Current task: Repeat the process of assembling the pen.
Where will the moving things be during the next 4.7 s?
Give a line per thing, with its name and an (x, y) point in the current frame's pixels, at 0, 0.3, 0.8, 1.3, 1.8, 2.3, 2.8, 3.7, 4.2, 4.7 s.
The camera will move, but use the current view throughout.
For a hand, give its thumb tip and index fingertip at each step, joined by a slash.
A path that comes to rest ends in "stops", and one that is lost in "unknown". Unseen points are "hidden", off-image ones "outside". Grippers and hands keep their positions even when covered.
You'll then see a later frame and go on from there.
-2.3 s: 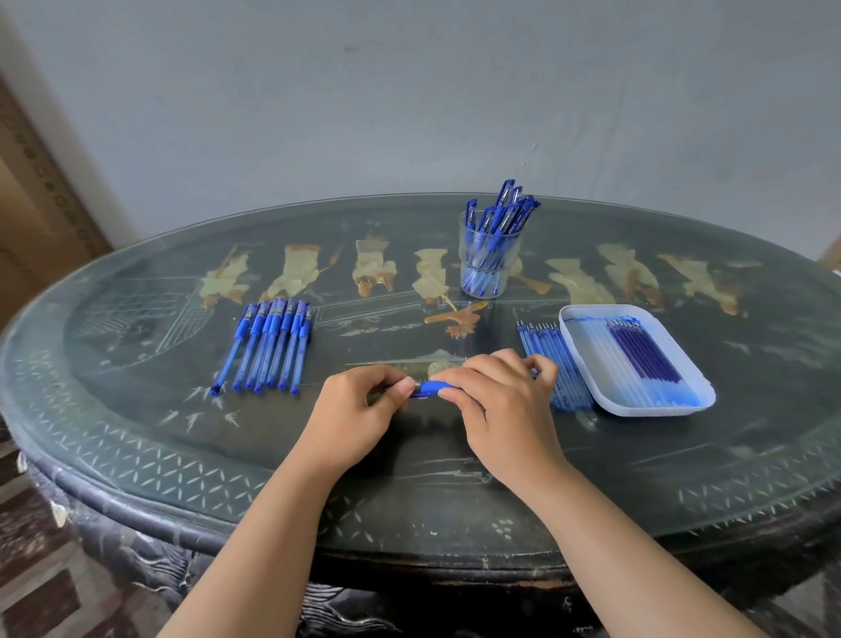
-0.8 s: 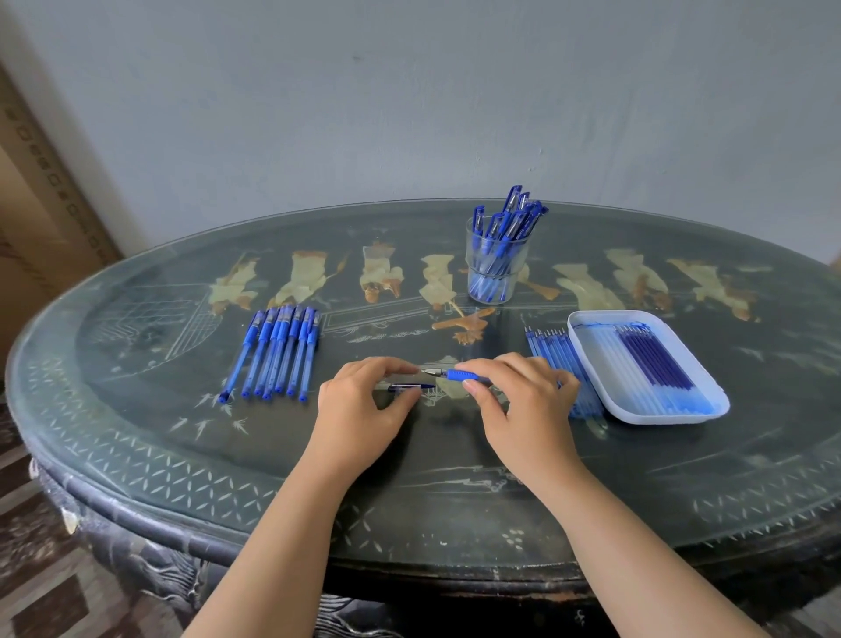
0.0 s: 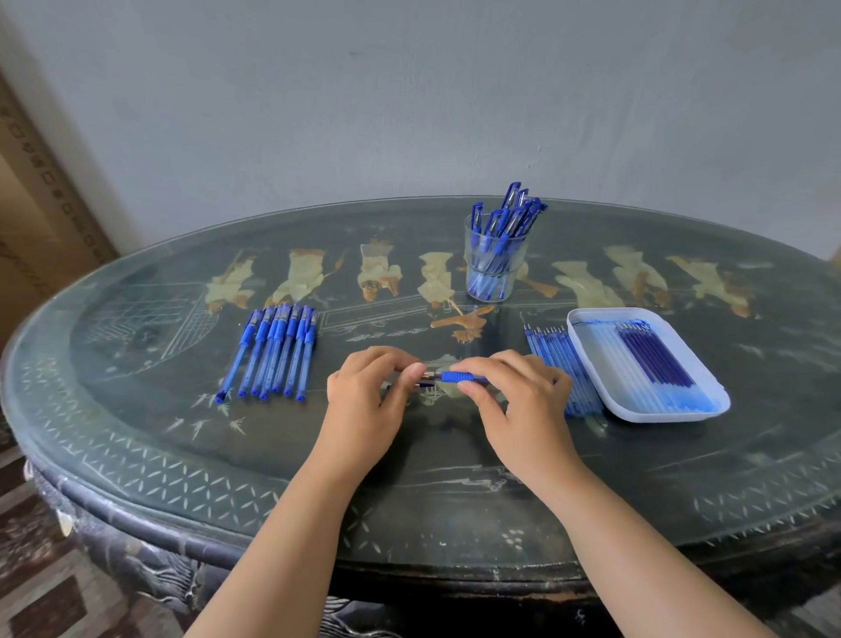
blue pen with rubber grip: (470, 379) (470, 380) (473, 378) (470, 378) (480, 371) (479, 372) (454, 347) (446, 374) (386, 349) (388, 350)
small silver pen tip: (430, 375) (430, 376) (430, 373) (428, 372) (401, 376) (402, 404) hidden hidden (402, 403) (402, 403)
light blue ink refill: hidden hidden hidden hidden hidden hidden hidden (500, 259) (520, 349) (525, 372)
left hand: (427, 368)/(428, 372) (428, 368)/(430, 371) (434, 385)/(432, 362) (425, 377)/(425, 374) (395, 386)/(404, 377) (402, 407)/(405, 382) (454, 406)/(439, 374) (441, 407)/(437, 388) (393, 374)/(387, 356) (394, 376)/(389, 359)
right hand: (467, 380)/(454, 371) (466, 380)/(452, 371) (467, 379)/(454, 367) (466, 379)/(452, 367) (473, 373)/(460, 361) (471, 374)/(459, 361) (452, 358)/(448, 346) (508, 264)/(503, 231) (514, 328)/(516, 295) (520, 348)/(515, 313)

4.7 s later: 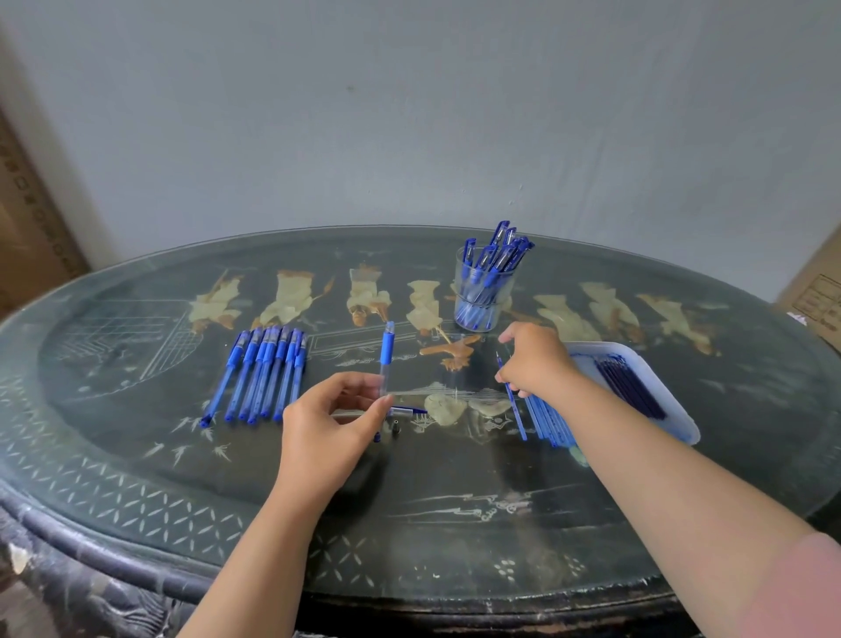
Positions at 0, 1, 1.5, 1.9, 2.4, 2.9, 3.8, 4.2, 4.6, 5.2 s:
blue pen with rubber grip: (384, 378) (384, 378) (387, 380) (388, 382) (395, 385) (399, 389) (381, 377) (376, 374) (390, 383) (389, 383)
small silver pen tip: (396, 430) (396, 430) (396, 430) (396, 430) (396, 430) (396, 430) (396, 430) (391, 431) (418, 310) hidden
dark blue ink refill: hidden hidden hidden hidden (548, 316) (460, 288) (393, 321) (386, 320) (412, 332) hidden
left hand: (389, 403)/(385, 387) (389, 406)/(387, 388) (392, 408)/(388, 389) (394, 410)/(390, 392) (397, 412)/(393, 393) (397, 420)/(396, 399) (384, 406)/(381, 383) (380, 402)/(377, 378) (386, 410)/(389, 389) (387, 410)/(389, 389)
right hand: (506, 378)/(502, 343) (516, 375)/(506, 341) (612, 380)/(592, 368) (637, 408)/(616, 383) (556, 351)/(535, 340) (448, 304)/(442, 294) (399, 351)/(394, 344) (388, 426)/(391, 418) (427, 313)/(420, 302) (397, 324)/(412, 326)

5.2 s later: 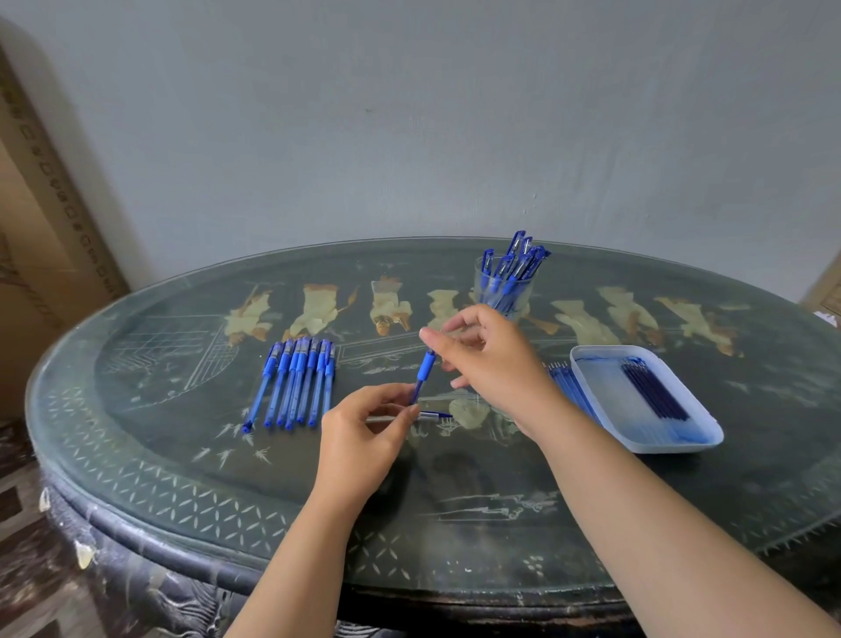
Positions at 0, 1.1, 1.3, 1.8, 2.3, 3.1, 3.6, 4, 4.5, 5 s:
blue pen with rubber grip: (417, 388) (417, 388) (415, 387) (416, 388) (398, 377) (425, 386) (424, 383) (414, 382) (465, 308) (518, 236)
clear pen cap with blue clip: (434, 416) (434, 416) (434, 416) (434, 416) (434, 416) (476, 317) (453, 330) (431, 329) (484, 264) (532, 200)
small silver pen tip: hidden (438, 338) (435, 337) (439, 338) (408, 326) (448, 339) hidden hidden hidden hidden
left hand: (415, 414)/(417, 394) (414, 414)/(416, 391) (413, 414)/(415, 392) (413, 414)/(415, 392) (396, 402)/(397, 381) (418, 412)/(424, 390) (416, 410)/(423, 387) (410, 411)/(413, 395) (399, 391)/(397, 367) (400, 392)/(400, 367)
right hand: (423, 332)/(438, 333) (428, 339)/(434, 337) (430, 342)/(426, 334) (431, 341)/(431, 351) (425, 391)/(423, 375) (468, 323)/(477, 306) (443, 341)/(453, 328) (419, 345)/(430, 339) (476, 277)/(485, 256) (529, 204)/(540, 188)

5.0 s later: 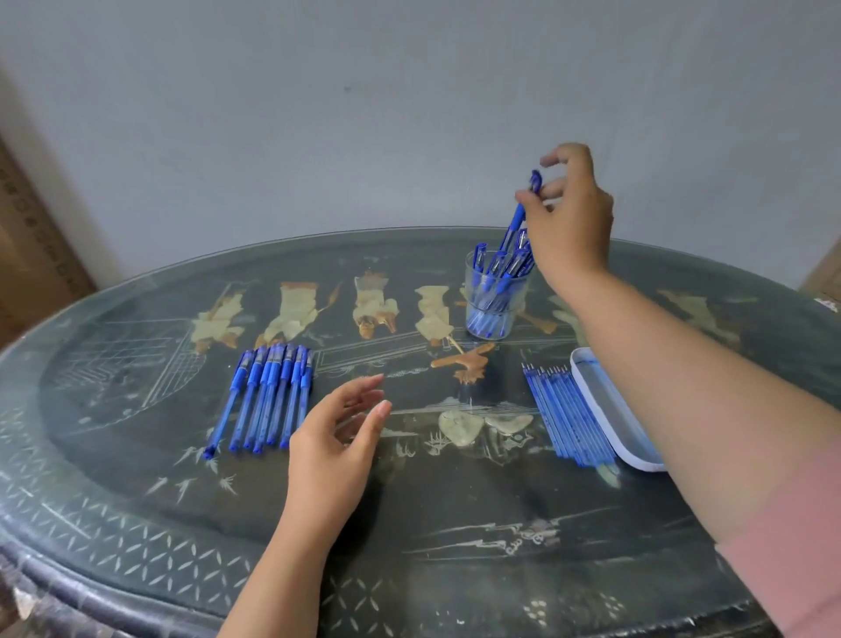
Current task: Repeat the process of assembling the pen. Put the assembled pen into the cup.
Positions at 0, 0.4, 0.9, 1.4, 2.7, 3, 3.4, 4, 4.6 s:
blue pen with rubber grip: (514, 229) (499, 277) hidden hidden hidden hidden hidden hidden hidden
blue pen with rubber grip: (305, 393) (305, 393) (305, 393) (305, 393) (429, 412) (462, 430) (464, 436) (461, 434) (487, 415)
clear pen cap with blue clip: hidden hidden hidden (304, 364) (379, 395) (415, 429) (426, 435) (431, 434) (420, 420)
left hand: (383, 411)/(383, 382) (386, 411)/(386, 384) (377, 402)/(379, 379) (243, 422)/(240, 400) (301, 416)/(289, 382) (409, 441)/(425, 418) (425, 439)/(426, 433) (417, 425)/(421, 436) (395, 411)/(404, 427)
right hand: (526, 193)/(539, 174) (510, 236)/(513, 241) (507, 244)/(507, 237) (321, 394)/(325, 404) (450, 422)/(446, 426) (476, 437)/(472, 430) (462, 432)/(450, 429) (467, 430)/(459, 430) (489, 410)/(480, 409)

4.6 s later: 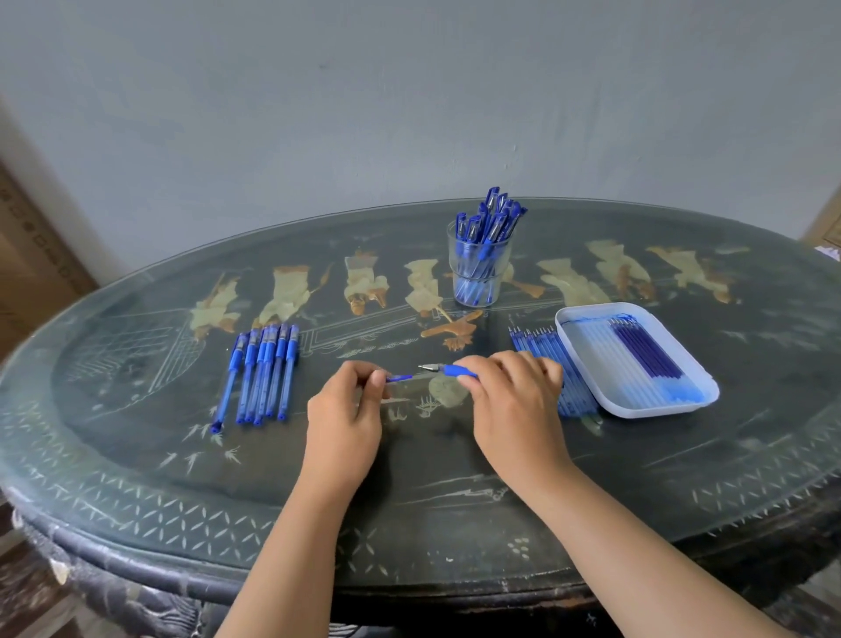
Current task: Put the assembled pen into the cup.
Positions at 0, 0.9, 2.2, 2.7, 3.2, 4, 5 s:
blue pen with rubber grip: (469, 374) (465, 377) (452, 383) (451, 383) (454, 380) (464, 373) (444, 375)
clear pen cap with blue clip: (397, 378) (415, 401) stops
small silver pen tip: (430, 367) (423, 374) (417, 381) (411, 381) (394, 373) hidden hidden
light blue ink refill: hidden hidden hidden hidden (409, 377) (421, 367) (496, 314)
left hand: (381, 376)/(390, 391) (415, 397)/(413, 377) (411, 383)/(414, 379) (425, 389)/(414, 360) (388, 376)/(394, 376) (403, 422)/(413, 406) (422, 414)/(426, 401)
right hand: (470, 369)/(464, 370) (466, 376)/(456, 371) (450, 385)/(443, 375) (454, 384)/(444, 372) (457, 380)/(445, 371) (464, 373)/(451, 365) (499, 308)/(489, 307)

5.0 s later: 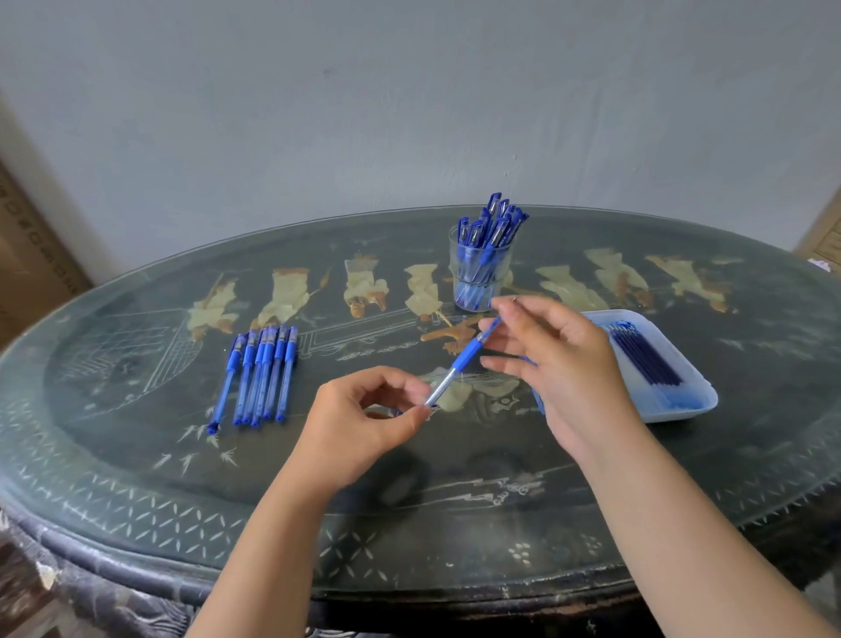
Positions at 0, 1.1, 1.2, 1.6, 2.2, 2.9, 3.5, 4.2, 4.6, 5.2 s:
blue pen with rubber grip: (448, 378) (366, 343) (367, 344) (371, 347) (372, 347) (382, 350) (380, 351) (396, 359) (398, 359) (384, 356)
light blue ink refill: (501, 317) (523, 368) (523, 369) (529, 380) (525, 376) (525, 376) (525, 376) hidden hidden hidden
dark blue ink refill: hidden hidden hidden hidden hidden (628, 346) (604, 319) (452, 228) (449, 227) (395, 270)
left hand: (424, 417)/(428, 404) (370, 375)/(362, 361) (371, 376)/(363, 362) (371, 379)/(366, 364) (372, 381)/(366, 367) (383, 385)/(376, 368) (381, 386)/(375, 368) (389, 397)/(387, 381) (388, 398)/(388, 382) (381, 391)/(379, 375)
right hand: (503, 312)/(492, 310) (507, 346)/(511, 323) (506, 349)/(510, 326) (509, 353)/(510, 330) (628, 343)/(618, 347) (661, 370)/(637, 346) (617, 348)/(612, 324) (433, 265)/(429, 241) (433, 262)/(427, 238) (393, 304)/(381, 299)

